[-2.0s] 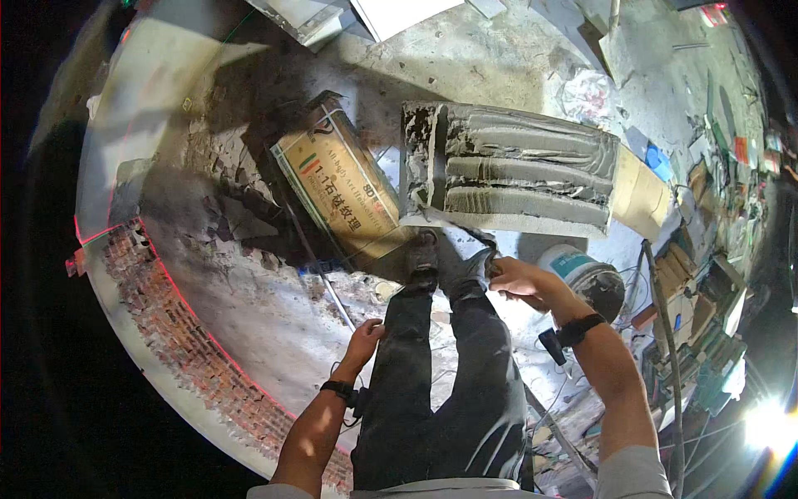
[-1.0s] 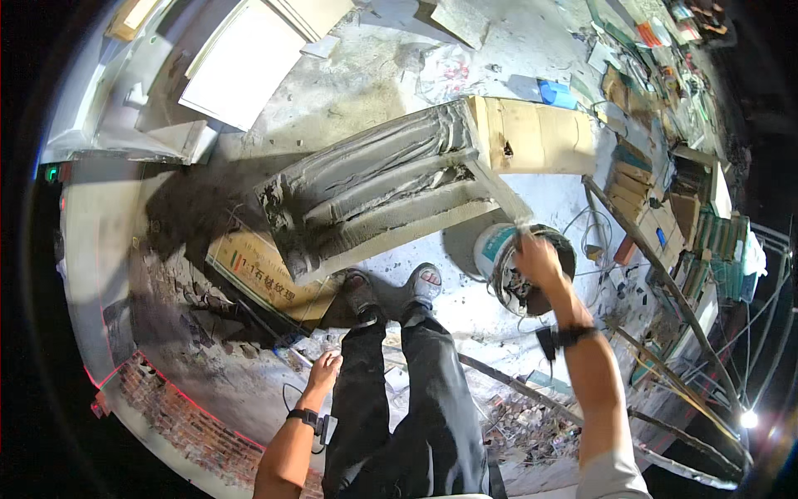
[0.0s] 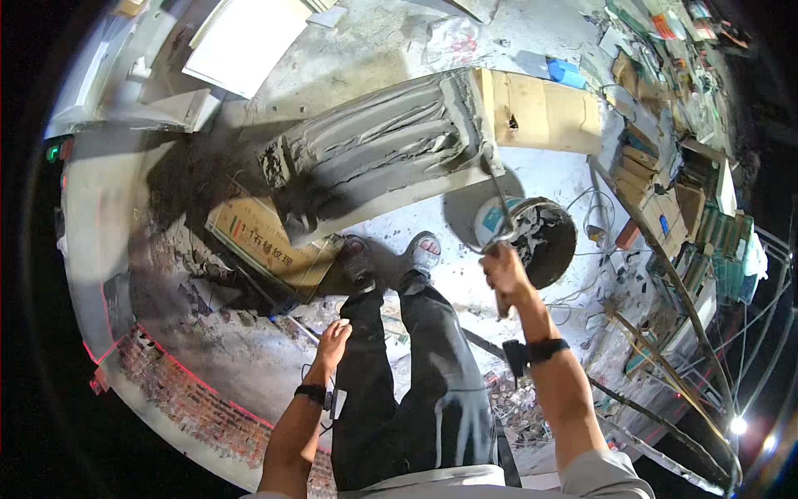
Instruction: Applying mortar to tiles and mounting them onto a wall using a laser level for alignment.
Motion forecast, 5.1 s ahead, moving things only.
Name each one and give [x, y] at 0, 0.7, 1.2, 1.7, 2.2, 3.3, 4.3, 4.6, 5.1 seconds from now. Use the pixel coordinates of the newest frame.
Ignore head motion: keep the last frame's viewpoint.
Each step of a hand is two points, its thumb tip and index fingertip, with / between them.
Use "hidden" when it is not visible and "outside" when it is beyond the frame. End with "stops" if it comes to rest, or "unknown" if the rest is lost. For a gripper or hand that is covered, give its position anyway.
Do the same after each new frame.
metal trowel with reddish handle: [503, 212] [328, 267] [546, 276] [381, 185] [350, 228] [353, 265] [453, 249] [501, 282] [524, 285]
left hand: [348, 328]/[348, 322] [334, 344]/[335, 341] [326, 335]/[327, 332] [325, 330]/[327, 327] [331, 353]/[332, 352] [328, 353]/[330, 350] [310, 311]/[312, 308] [309, 318]/[309, 315] [313, 311]/[315, 306]
right hand: [483, 262]/[486, 260] [337, 317]/[341, 314] [508, 315]/[514, 314] [413, 242]/[416, 219] [385, 275]/[392, 266] [399, 311]/[401, 305] [452, 307]/[459, 300] [490, 329]/[498, 324] [527, 317]/[530, 318]

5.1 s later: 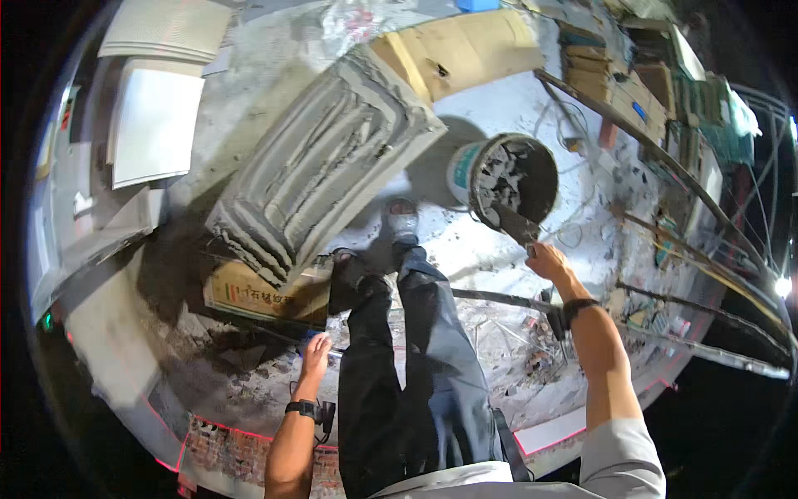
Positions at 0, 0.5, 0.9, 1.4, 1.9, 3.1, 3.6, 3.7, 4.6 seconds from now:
metal trowel with reddish handle: [519, 230] [416, 152] [334, 166] [383, 182] [525, 229] [470, 158] [337, 173] [305, 186] [371, 115]
left hand: [328, 340]/[328, 334] [356, 328]/[356, 323] [348, 344]/[349, 340] [339, 349]/[340, 345] [317, 341]/[317, 335] [360, 319]/[358, 312] [347, 367]/[348, 364] [347, 370]/[349, 367] [340, 361]/[344, 357]
right hand: [533, 261]/[538, 260] [443, 230]/[451, 211] [359, 195]/[368, 195] [406, 203]/[419, 202] [538, 265]/[543, 261] [481, 226]/[491, 215] [368, 198]/[377, 209] [340, 197]/[343, 215] [389, 159]/[400, 154]

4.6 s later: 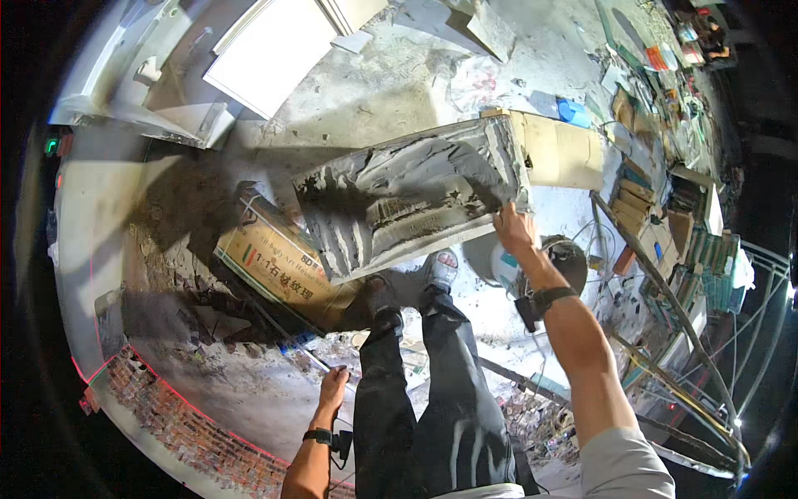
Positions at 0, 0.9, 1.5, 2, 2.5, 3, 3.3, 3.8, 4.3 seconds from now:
large rectangular tile coated with mortar: [411, 193] [411, 193] [411, 193] [415, 196] [414, 198] [412, 235] [406, 212] [405, 191] [403, 186]
metal trowel with reddish handle: [503, 178] [539, 329] [543, 323] [544, 333] [544, 333] [544, 333] hidden hidden hidden
left hand: [345, 372]/[347, 369] [305, 305]/[304, 314] [299, 267]/[299, 276] [295, 276]/[299, 280] [313, 266]/[311, 271] [317, 316]/[320, 316] [259, 296]/[277, 278] [288, 245]/[293, 233] [293, 236]/[301, 229]
right hand: [493, 219]/[500, 218] [547, 349]/[550, 333] [543, 300]/[548, 297] [526, 226]/[522, 217] [529, 224]/[528, 221] [546, 258]/[543, 254] [585, 175]/[577, 172] [581, 140]/[585, 140] [576, 141]/[568, 139]

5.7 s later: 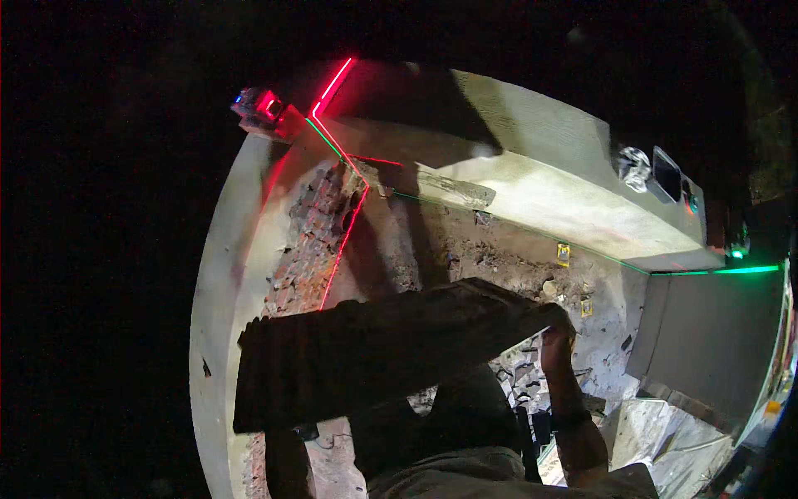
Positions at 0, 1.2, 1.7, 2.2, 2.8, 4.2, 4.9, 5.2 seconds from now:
large rectangular tile coated with mortar: [393, 353] [432, 187] [434, 182] [430, 188] stops
left hand: [344, 307]/[336, 298] [387, 187]/[369, 175] [387, 181]/[376, 175] [390, 179]/[379, 173] [379, 173]/[371, 167] [383, 168]/[385, 165] [375, 168]/[379, 166] [368, 167]/[374, 164]
right hand: [563, 315]/[551, 307] [514, 211]/[522, 211] [516, 204]/[521, 205] [513, 208]/[522, 208] [496, 202]/[511, 209] [516, 205]/[512, 199] [510, 207]/[507, 199] [504, 201]/[501, 192]

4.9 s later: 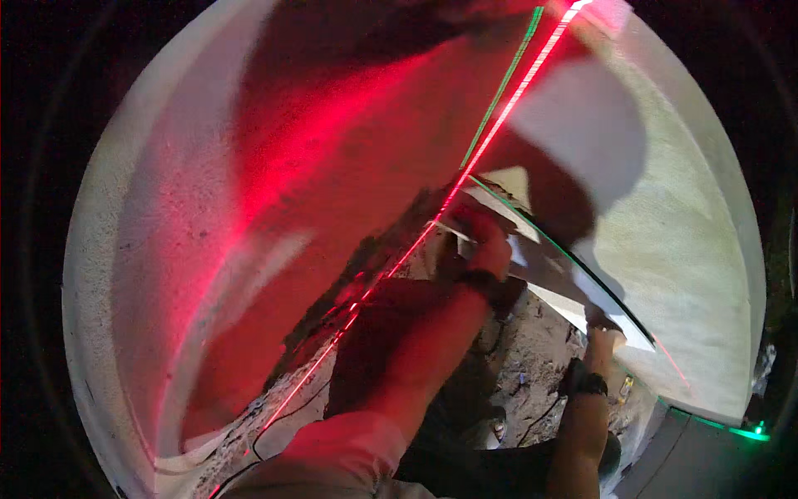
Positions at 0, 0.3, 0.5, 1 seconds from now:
left hand: [486, 211]/[484, 204] [475, 204]/[479, 197] [474, 195]/[480, 188] [458, 203]/[476, 191]

